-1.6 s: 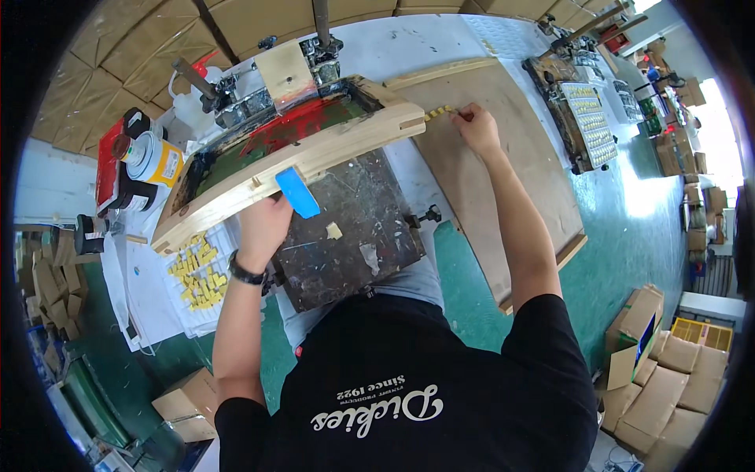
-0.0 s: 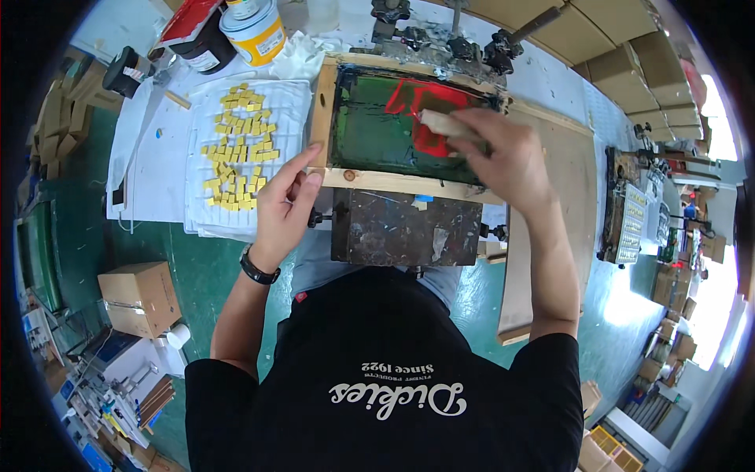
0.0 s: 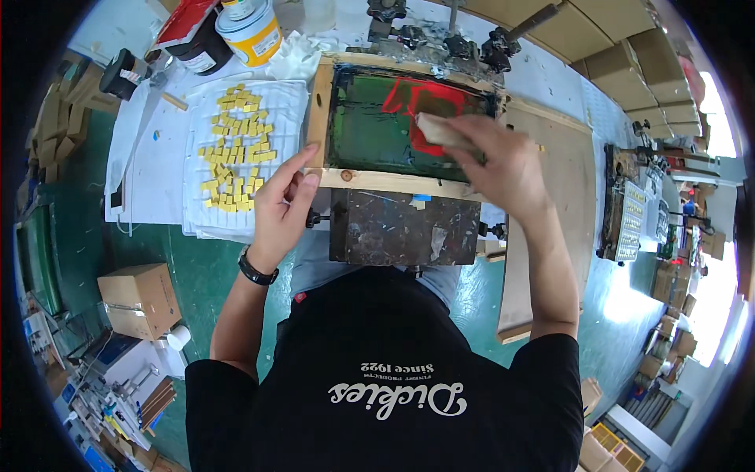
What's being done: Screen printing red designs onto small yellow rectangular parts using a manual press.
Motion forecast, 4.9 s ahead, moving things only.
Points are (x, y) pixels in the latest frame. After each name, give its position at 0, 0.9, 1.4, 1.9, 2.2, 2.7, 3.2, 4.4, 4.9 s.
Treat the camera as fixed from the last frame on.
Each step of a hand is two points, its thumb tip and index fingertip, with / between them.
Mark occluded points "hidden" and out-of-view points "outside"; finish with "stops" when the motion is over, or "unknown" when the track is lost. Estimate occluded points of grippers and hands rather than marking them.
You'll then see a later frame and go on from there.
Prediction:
wooden screen printing frame: (408, 125) (427, 104) (427, 104) (427, 104) (427, 104) (427, 104) (434, 105) (406, 124) (428, 102)
wooden squeegee: (441, 131) (479, 73) (477, 41) (477, 41) (477, 41) (477, 41) (477, 41) (446, 145) (473, 45)
left hand: (313, 182)/(315, 151) (284, 144)/(288, 126) (259, 117)/(262, 109) (335, 132)/(336, 115) (408, 131)/(405, 121) (408, 154)/(408, 133) (246, 113)/(248, 82) (307, 174)/(308, 142) (259, 131)/(261, 122)
right hand: (465, 145)/(457, 118) (503, 90)/(507, 53) (548, 128)/(550, 113) (453, 145)/(459, 123) (489, 152)/(491, 141) (543, 165)/(545, 169) (550, 151)/(552, 150) (465, 163)/(455, 134) (529, 76)/(544, 40)

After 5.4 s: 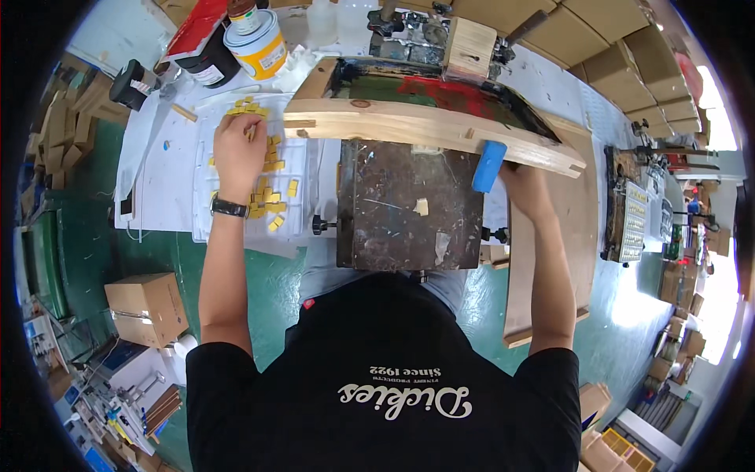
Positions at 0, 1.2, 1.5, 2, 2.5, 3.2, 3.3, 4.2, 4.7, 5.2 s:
wooden screen printing frame: (431, 106) (431, 106) (431, 106) (426, 135) (414, 136) (418, 131) (432, 114) stops
wooden squeegee: (470, 48) (470, 48) (470, 48) (470, 48) (445, 152) (473, 109) (479, 82) (476, 51) stops
left hand: (263, 131)/(262, 125) (412, 170)/(416, 146) (374, 181)/(378, 153) (287, 153)/(301, 127) (323, 193)/(324, 161) (312, 180)/(314, 155) (300, 166)/(302, 147) (299, 142)/(297, 137) (409, 141)/(405, 125) (410, 168)/(413, 141)
right hand: (500, 159)/(502, 147) (552, 169)/(553, 173) (549, 164)/(550, 169) (536, 118)/(544, 97) (467, 171)/(459, 143) (494, 126)/(488, 98) (501, 102)/(501, 69) (464, 157)/(468, 135) (485, 154)/(489, 138) (559, 171)/(561, 176)

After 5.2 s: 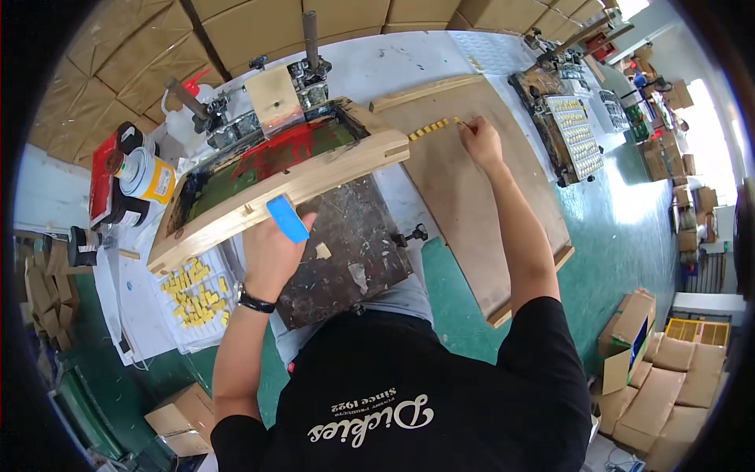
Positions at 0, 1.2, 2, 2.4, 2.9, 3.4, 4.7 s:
wooden screen printing frame: (271, 171) (277, 198) (265, 201) (273, 173) stops
wooden squeegee: (274, 98) (290, 144) (300, 217) (271, 104) stops
metal tweezers: (465, 125) hidden hidden hidden hidden hidden (477, 146)
small yellow rectangular part: (457, 120) (414, 129) hidden hidden hidden hidden hidden
left hand: (301, 220)/(292, 195) (233, 276)/(226, 253) (229, 278)/(219, 255) (196, 260)/(194, 249) (192, 251)/(191, 247) (191, 252)/(192, 245) (295, 199)/(288, 186)
right hand: (465, 130)/(471, 133) (318, 146)/(299, 126) (340, 209)/(310, 193) (332, 101)/(321, 63) (391, 160)/(389, 145) (343, 178)/(334, 164) (474, 154)/(474, 153)

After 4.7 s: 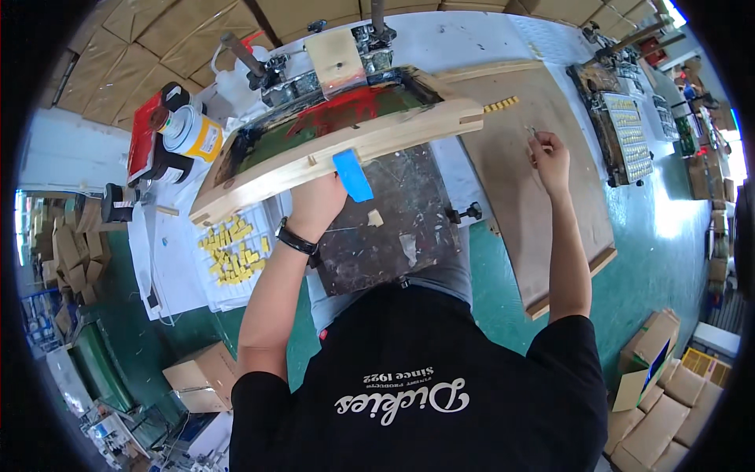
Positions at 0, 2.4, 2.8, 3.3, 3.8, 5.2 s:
wooden screen printing frame: (330, 132) (330, 132) (335, 151) (339, 160) (333, 162) (333, 131)
wooden squeegee: (335, 60) (335, 60) (335, 60) (346, 135) (351, 152) (340, 60)
metal tweezers: (533, 133) (342, 262) hidden hidden hidden hidden
left hand: (349, 165)/(342, 152) (102, 365)/(90, 329) (217, 217)/(234, 184) (280, 236)/(271, 211) (274, 237)/(268, 212) (255, 202)/(250, 189)
right hand: (530, 141)/(529, 140) (377, 267)/(359, 268) (493, 102)/(484, 82) (379, 140)/(359, 120) (395, 167)/(367, 145) (407, 150)/(404, 135)

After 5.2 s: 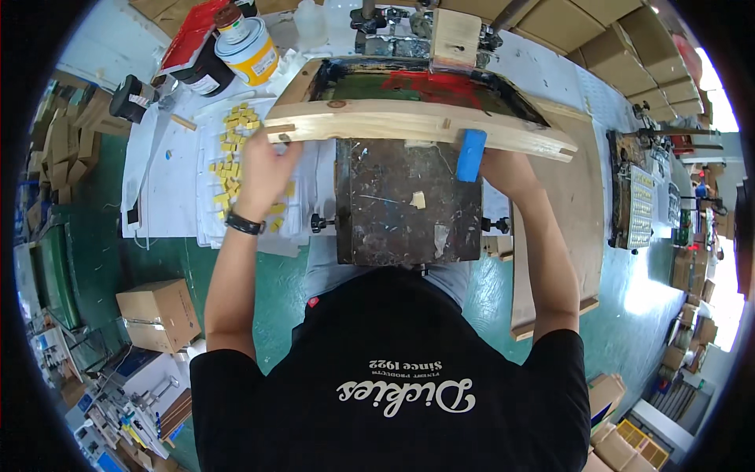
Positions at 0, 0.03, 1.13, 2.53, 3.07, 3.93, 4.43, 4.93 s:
wooden screen printing frame: (419, 100) (419, 100) (419, 100) (408, 118) (400, 129) (419, 104) stops
wooden squeegee: (455, 39) (455, 39) (455, 39) (455, 39) (428, 137) (461, 72) (459, 38) (459, 38)
left hand: (293, 141)/(293, 125) (303, 144)/(302, 129) (402, 141)/(399, 125) (279, 144)/(296, 121) (318, 188)/(317, 159) (284, 157)/(289, 140) (258, 128)/(259, 120) (292, 140)/(295, 123)
right hand: (466, 146)/(467, 132) (464, 144)/(465, 129) (563, 155)/(564, 155) (538, 98)/(547, 73) (453, 155)/(442, 128) (485, 91)/(482, 60) (533, 125)/(540, 110) (455, 145)/(456, 126)

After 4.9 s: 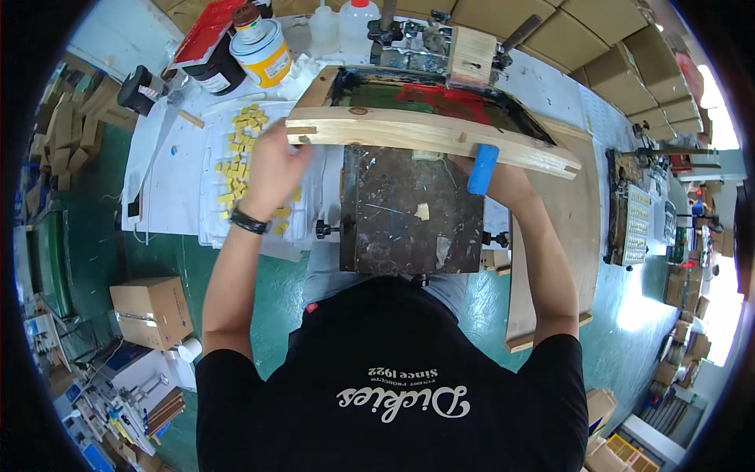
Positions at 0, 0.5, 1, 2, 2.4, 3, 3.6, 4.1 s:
wooden screen printing frame: (432, 112) (432, 112) (432, 112) (415, 142) (410, 143) (414, 143) (429, 117) (408, 114)
wooden squeegee: (471, 57) (471, 57) (471, 57) (459, 103) (434, 165) (433, 141) (455, 56) (455, 56)
metal tweezers: hidden hidden (568, 165) hidden hidden hidden (541, 179) (529, 169)
left hand: (301, 145)/(306, 128) (408, 147)/(403, 135) (401, 176)/(409, 153) (320, 192)/(321, 163) (320, 194)/(320, 165) (302, 188)/(304, 162) (261, 141)/(267, 97) (267, 175)/(272, 142)
right hand: (460, 159)/(462, 141) (535, 162)/(535, 156) (566, 169)/(567, 171) (469, 116)/(468, 91) (453, 180)/(438, 151) (448, 156)/(444, 131) (541, 183)/(544, 178) (530, 183)/(532, 178)

